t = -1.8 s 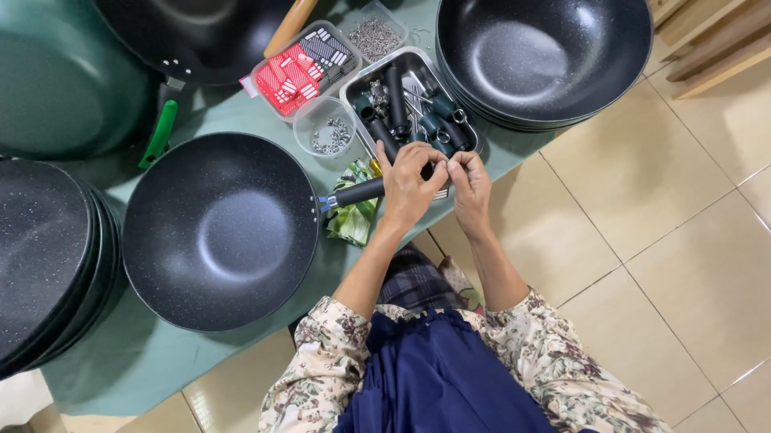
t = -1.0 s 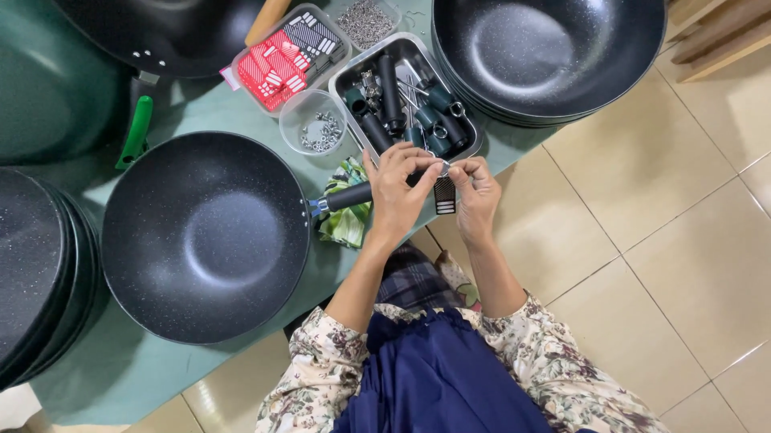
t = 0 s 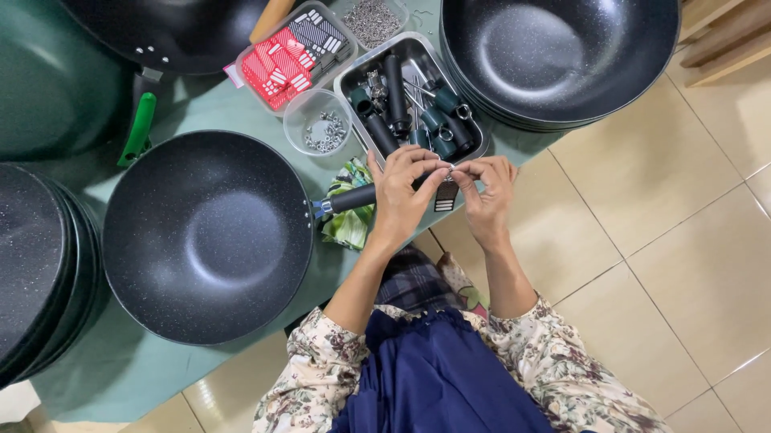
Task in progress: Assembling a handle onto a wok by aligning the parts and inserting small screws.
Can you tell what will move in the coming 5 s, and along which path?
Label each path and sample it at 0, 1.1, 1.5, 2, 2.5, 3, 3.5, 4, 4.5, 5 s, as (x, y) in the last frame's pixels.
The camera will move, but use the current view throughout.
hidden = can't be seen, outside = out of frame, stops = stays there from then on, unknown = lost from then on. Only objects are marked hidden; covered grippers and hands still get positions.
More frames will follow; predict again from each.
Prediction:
black and white striped hang tag: (446, 196) (443, 193) hidden hidden hidden hidden (442, 162) (440, 159) (447, 183) (447, 191)

